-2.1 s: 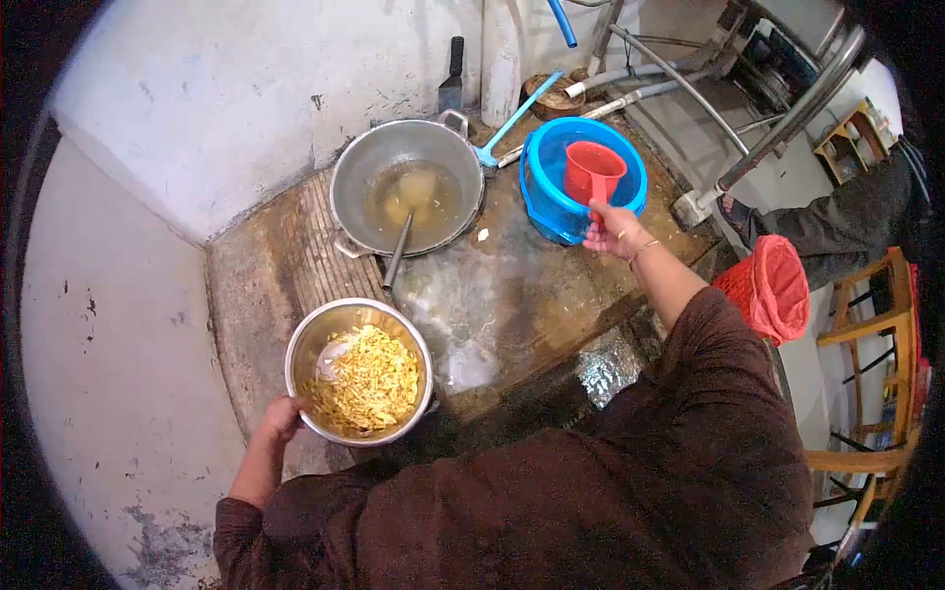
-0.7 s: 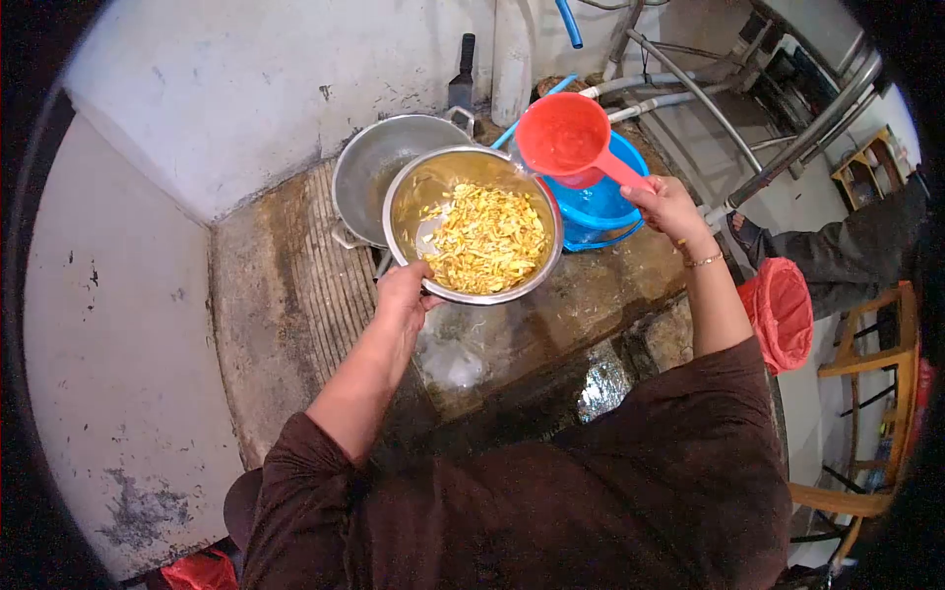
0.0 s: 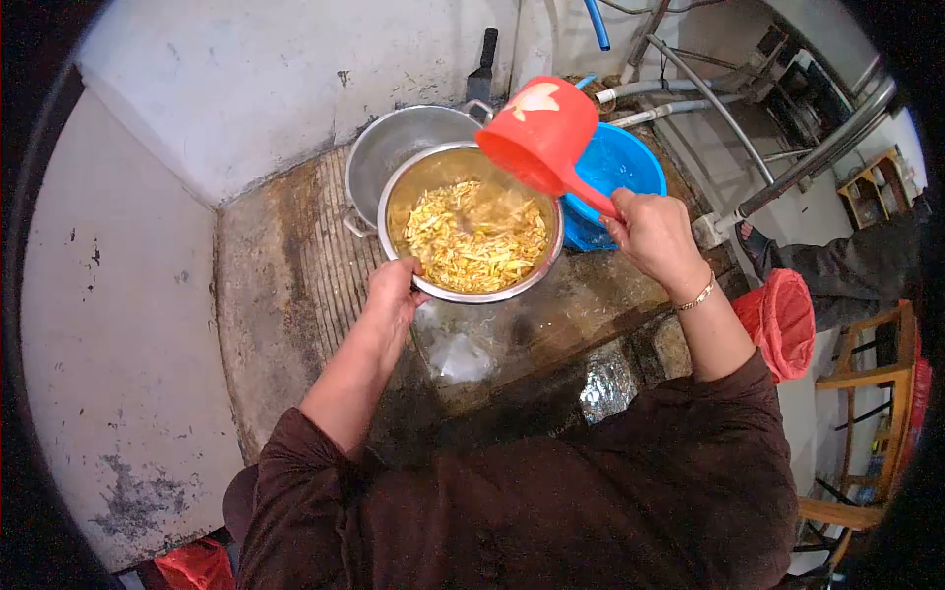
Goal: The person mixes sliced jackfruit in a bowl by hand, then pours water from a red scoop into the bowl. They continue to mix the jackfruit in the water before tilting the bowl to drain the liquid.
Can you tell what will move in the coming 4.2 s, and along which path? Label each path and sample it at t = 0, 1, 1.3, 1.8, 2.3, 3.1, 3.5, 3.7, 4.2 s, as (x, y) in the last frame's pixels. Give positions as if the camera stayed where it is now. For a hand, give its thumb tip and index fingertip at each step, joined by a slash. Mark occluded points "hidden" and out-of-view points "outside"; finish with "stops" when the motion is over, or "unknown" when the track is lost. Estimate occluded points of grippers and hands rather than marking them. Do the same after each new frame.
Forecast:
stainless steel bowl: (471, 223) (321, 303) (326, 347) (329, 346) (341, 348) stops
red plastic scoop: (542, 139) (595, 175) stops
sliced yellow jackfruit: (474, 239) (335, 312) (334, 355) (326, 350) (341, 350) (342, 353) (337, 340) (334, 348) (339, 352)
left hand: (418, 262)/(420, 256) (254, 336)/(255, 331) (280, 379)/(283, 373) (281, 367)/(278, 367) (331, 351)/(315, 338) (308, 353)/(307, 326) (346, 391)/(323, 344) (323, 366)/(322, 352) (327, 373)/(309, 324)
right hand: (611, 219)/(628, 214) (599, 234)/(621, 227) (430, 300)/(448, 286) (332, 341)/(339, 336) (327, 331)/(348, 329) (321, 339)/(328, 328) (347, 377)/(345, 338) (335, 352)/(333, 343) (324, 343)/(330, 316)

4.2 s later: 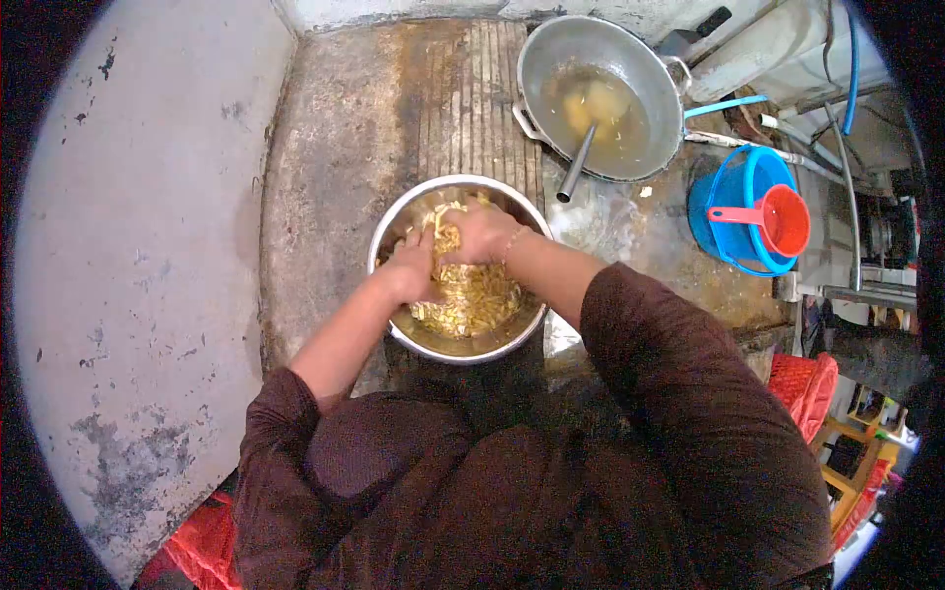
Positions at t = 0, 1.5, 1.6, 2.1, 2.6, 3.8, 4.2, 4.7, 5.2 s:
left hand: (437, 299)/(426, 224) (431, 293)/(424, 280) (432, 291)/(420, 276) (443, 282)/(422, 230) (457, 297)/(441, 266) (440, 275)/(433, 261) (444, 296)/(413, 225) (445, 281)/(441, 261) (437, 258)/(410, 243)
right hand: (447, 260)/(458, 222) (482, 267)/(492, 262) (475, 267)/(484, 261) (445, 248)/(452, 221) (452, 278)/(453, 247) (467, 284)/(478, 271) (457, 257)/(463, 220) (464, 280)/(463, 261) (448, 257)/(458, 246)

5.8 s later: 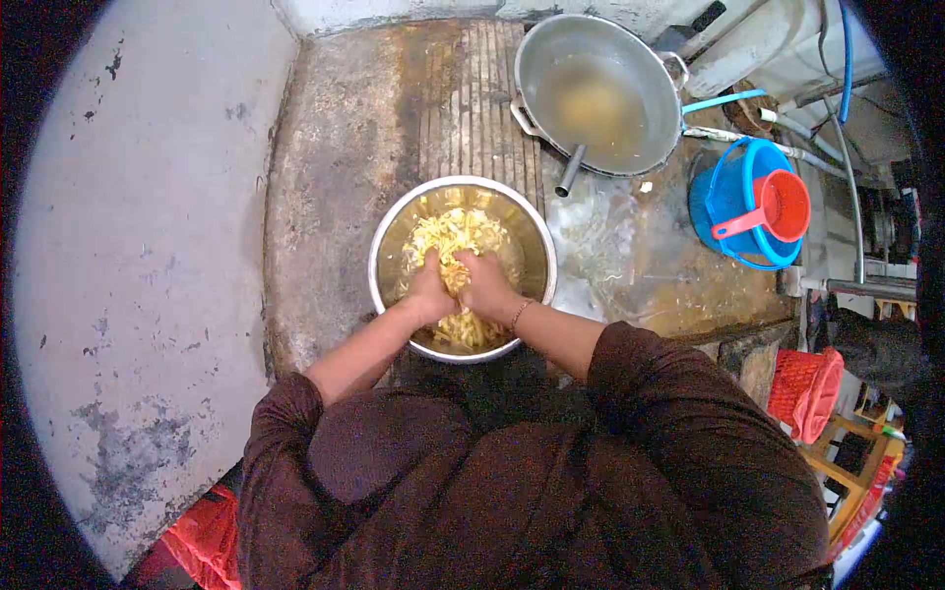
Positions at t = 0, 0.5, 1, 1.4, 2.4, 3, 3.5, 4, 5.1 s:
left hand: (461, 306)/(434, 253) (442, 279)/(435, 264) (428, 275)/(430, 269) (458, 302)/(427, 231) (427, 265)/(431, 267) (448, 259)/(426, 252) (429, 261)/(441, 258) (444, 246)/(431, 218) (439, 248)/(463, 253)
right hand: (463, 291)/(459, 259) (455, 254)/(472, 257) (416, 265)/(420, 264) (443, 237)/(456, 224) (435, 234)/(455, 245) (451, 278)/(481, 243) (432, 277)/(439, 259) (436, 238)/(458, 232) (426, 248)/(444, 248)

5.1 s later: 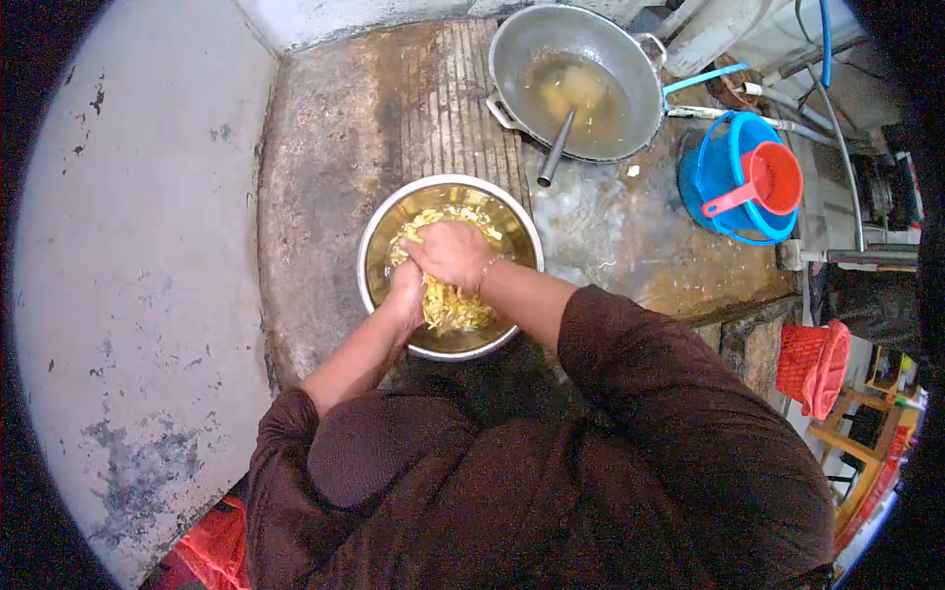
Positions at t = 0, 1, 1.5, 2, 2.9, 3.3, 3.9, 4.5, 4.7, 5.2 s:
sliced yellow jackfruit: (449, 270) (445, 249) (451, 275) (446, 262) (446, 270) (443, 246) (449, 270) (448, 268) stops
left hand: (424, 248)/(450, 252) (411, 258)/(435, 258) (423, 263)/(420, 257) (427, 256)/(452, 270) (426, 278)/(421, 251) (414, 255)/(439, 255) (422, 279)/(429, 272) (428, 251)/(413, 244) (416, 244)/(444, 258) (412, 265)/(427, 263)
right hand: (410, 249)/(429, 248) (416, 285)/(409, 255) (419, 237)/(434, 232) (444, 279)/(448, 255) (438, 248)/(451, 229) (428, 287)/(439, 258) (423, 242)/(437, 251) (449, 240)/(468, 226) (432, 270)/(444, 257) (425, 258)/(432, 256)

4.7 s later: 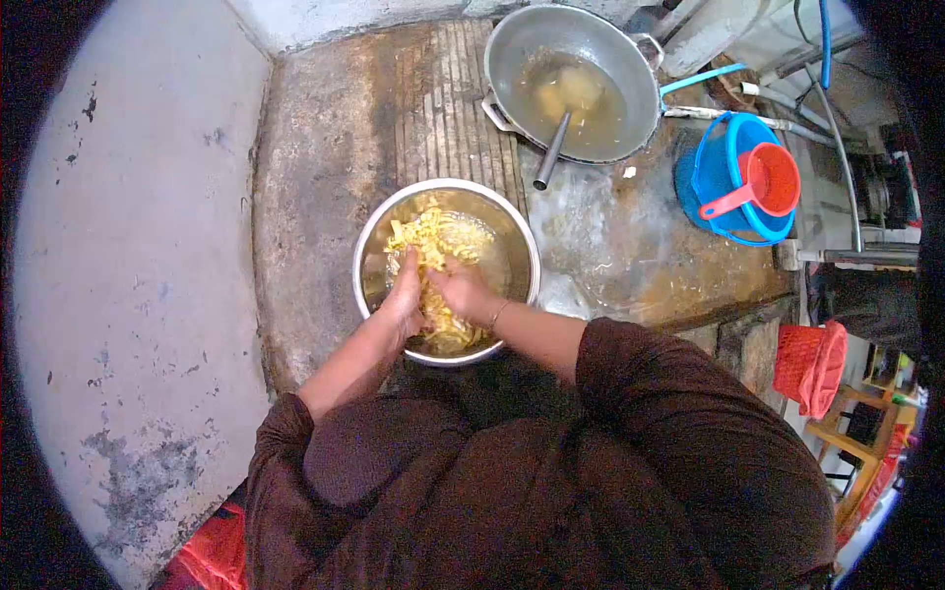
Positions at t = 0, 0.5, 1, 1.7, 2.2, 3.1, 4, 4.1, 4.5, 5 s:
left hand: (411, 249)/(440, 262) (407, 269)/(423, 267) (421, 276)/(414, 257) (419, 251)/(410, 231) (416, 253)/(448, 267) (416, 256)/(418, 254) (412, 255)/(441, 262) (410, 262)/(432, 270) (422, 258)/(424, 249) (424, 260)/(411, 264)
right hand: (427, 275)/(439, 261) (420, 264)/(427, 261) (409, 254)/(412, 248) (440, 236)/(451, 233) (434, 270)/(450, 253) (411, 229)/(430, 240) (423, 289)/(419, 260) (421, 277)/(422, 261) (410, 237)/(432, 246) (440, 268)/(463, 252)

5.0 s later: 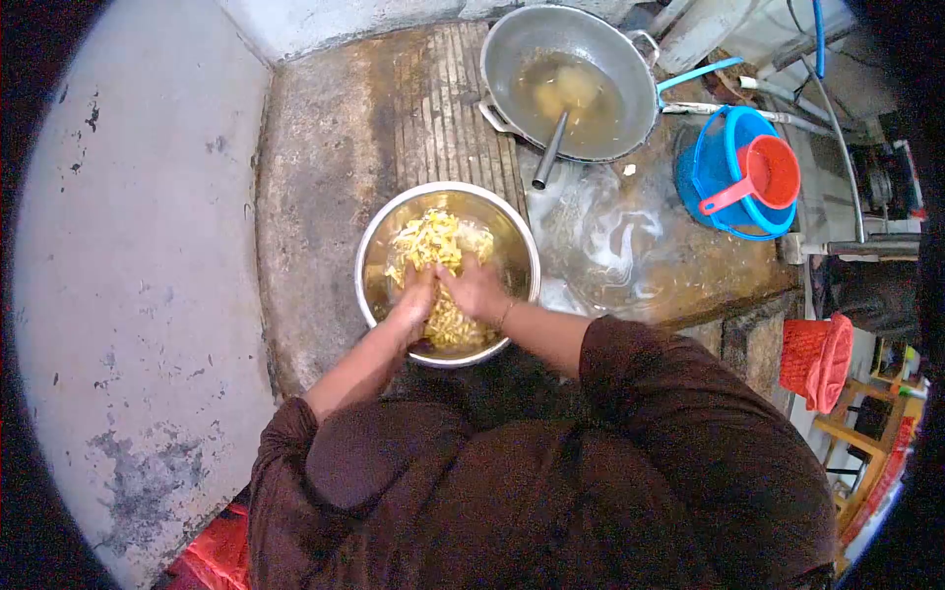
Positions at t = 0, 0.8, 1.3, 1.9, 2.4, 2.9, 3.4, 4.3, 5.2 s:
left hand: (426, 261)/(413, 266) (414, 267)/(427, 271) (426, 265)/(399, 250) (417, 279)/(430, 270) (417, 256)/(406, 236) (422, 266)/(445, 272) (406, 247)/(420, 252) (432, 307)/(431, 280) (433, 279)/(423, 240)
right hand: (441, 269)/(464, 253) (414, 256)/(421, 256) (448, 258)/(475, 239) (419, 291)/(420, 273) (411, 241)/(431, 233) (439, 302)/(448, 268) (434, 279)/(433, 249) (457, 298)/(450, 292) (442, 269)/(434, 238)

